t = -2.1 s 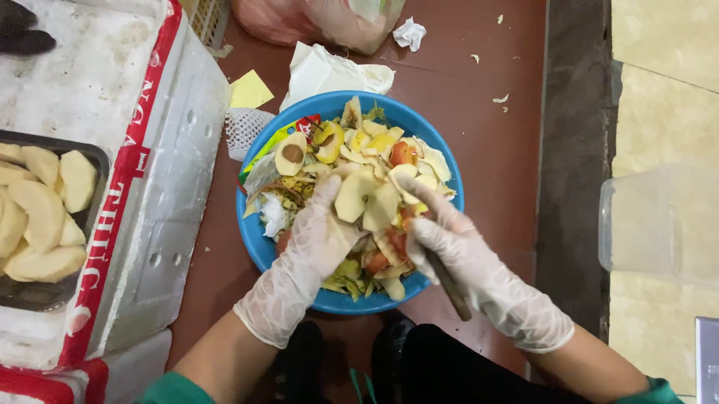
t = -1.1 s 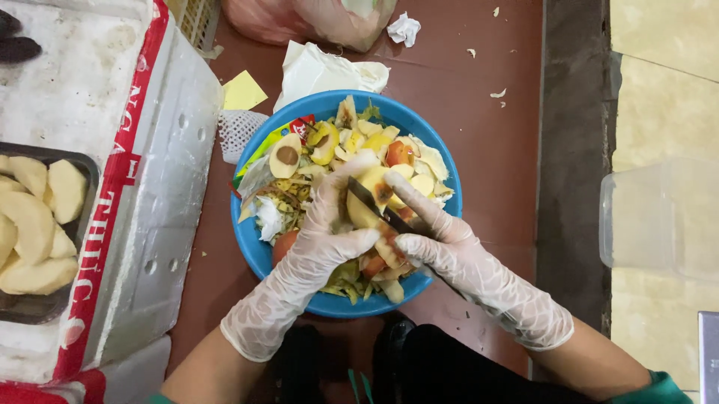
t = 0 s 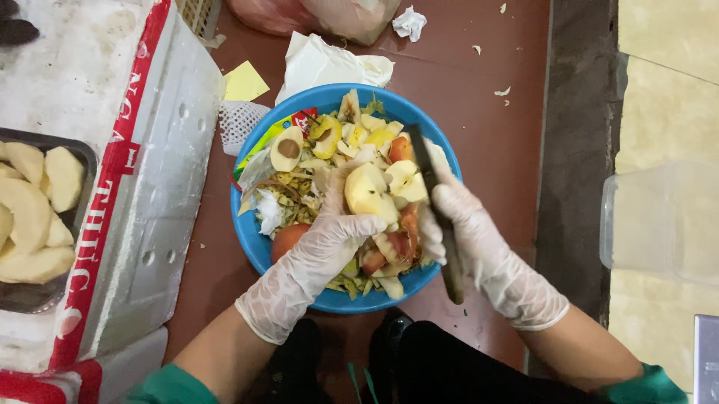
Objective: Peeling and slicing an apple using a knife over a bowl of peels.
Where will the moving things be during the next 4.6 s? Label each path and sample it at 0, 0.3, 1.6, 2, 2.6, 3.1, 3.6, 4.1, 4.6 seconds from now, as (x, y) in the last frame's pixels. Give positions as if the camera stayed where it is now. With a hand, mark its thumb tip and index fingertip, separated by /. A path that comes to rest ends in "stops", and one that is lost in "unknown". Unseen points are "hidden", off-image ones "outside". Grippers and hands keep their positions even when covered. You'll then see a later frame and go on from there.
dark-bladed knife: (438, 213) (430, 235) hidden (550, 254) (405, 237) (389, 248) (389, 244) (403, 244) (378, 225)
peeled apple half: (370, 194) (321, 180) (313, 187) (343, 193) (348, 211) (353, 212) (354, 213) (359, 200) (350, 194)
left hand: (387, 225)/(368, 162) (326, 186)/(315, 149) (290, 164)/(313, 146) (309, 179)/(342, 159) (336, 192)/(344, 165) (374, 256)/(357, 151) (373, 253)/(326, 134) (347, 217)/(367, 163) (354, 204)/(348, 156)
right hand: (429, 192)/(419, 148) (410, 205)/(406, 167) (605, 261)/(620, 249) (551, 225)/(539, 198) (394, 211)/(375, 204) (378, 255)/(371, 191) (390, 256)/(373, 198) (409, 261)/(383, 198) (375, 244)/(382, 166)

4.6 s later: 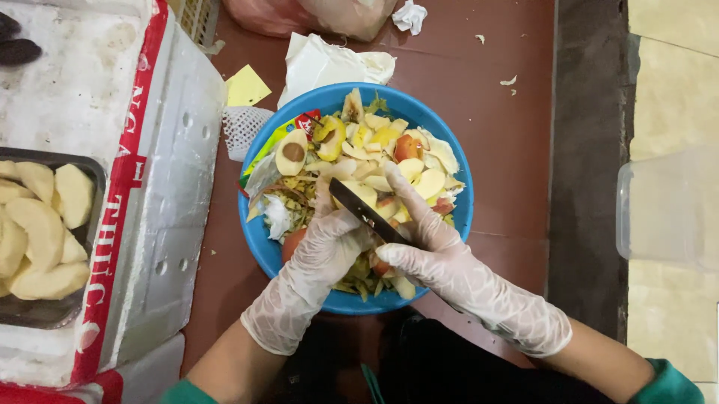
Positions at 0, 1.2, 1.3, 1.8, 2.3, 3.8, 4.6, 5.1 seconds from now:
dark-bladed knife: (388, 231) (442, 212) (437, 214) (428, 249) (383, 249) (412, 243) (408, 240) (418, 247)
peeled apple half: (357, 199) (347, 190) (343, 190) (343, 193) (347, 203) (366, 203) (369, 206) (369, 215)
left hand: (363, 209)/(354, 159) (323, 179)/(347, 154) (314, 167)/(349, 161) (307, 164)/(359, 160) (316, 173)/(362, 168) (379, 222)/(361, 166) (378, 216)/(362, 186) (379, 215)/(367, 190)
right hand: (386, 252)/(389, 169) (430, 188)/(419, 144) (429, 200)/(421, 139) (412, 238)/(386, 176) (380, 273)/(366, 198) (398, 240)/(387, 191) (402, 229)/(389, 176) (416, 223)/(388, 180)

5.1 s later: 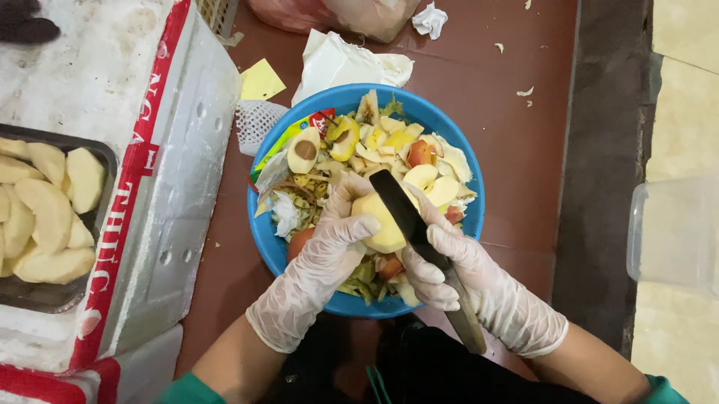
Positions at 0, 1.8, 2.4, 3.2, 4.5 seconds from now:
dark-bladed knife: (430, 256) outside (397, 233) (408, 257) (417, 252)
peeled apple half: (382, 220) (323, 191) (303, 209) (371, 200) (372, 204)
left hand: (393, 220)/(381, 194) (265, 184)/(278, 179) (272, 181)/(317, 173) (345, 184)/(362, 166) (387, 224)/(343, 145)
right hand: (430, 231)/(404, 185) outside (387, 227)/(375, 175) (389, 244)/(385, 184) (401, 235)/(387, 209)

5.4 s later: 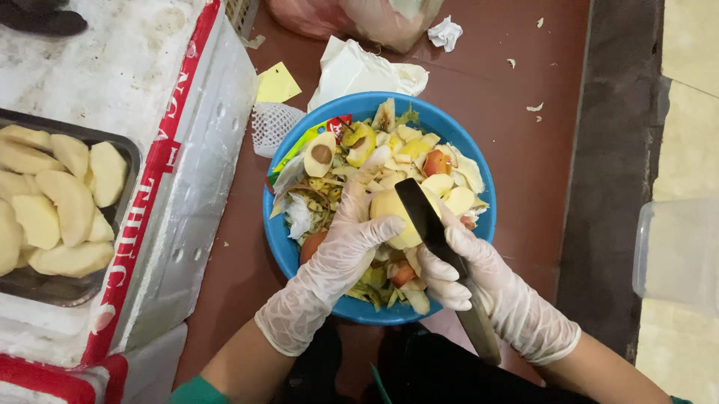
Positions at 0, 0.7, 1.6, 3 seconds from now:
dark-bladed knife: (448, 267) (458, 263) (359, 215) (470, 245)
peeled apple half: (399, 215) (389, 224) hidden (316, 223)
notched apple slice: hidden (415, 213) (298, 172) (25, 51)
left hand: (425, 221)/(392, 154) (394, 203)/(407, 180) (358, 198)/(365, 202) (323, 185)/(333, 188)
right hand: (452, 230)/(422, 189) (469, 221)/(465, 269) (331, 161)/(359, 222) (465, 218)/(434, 187)

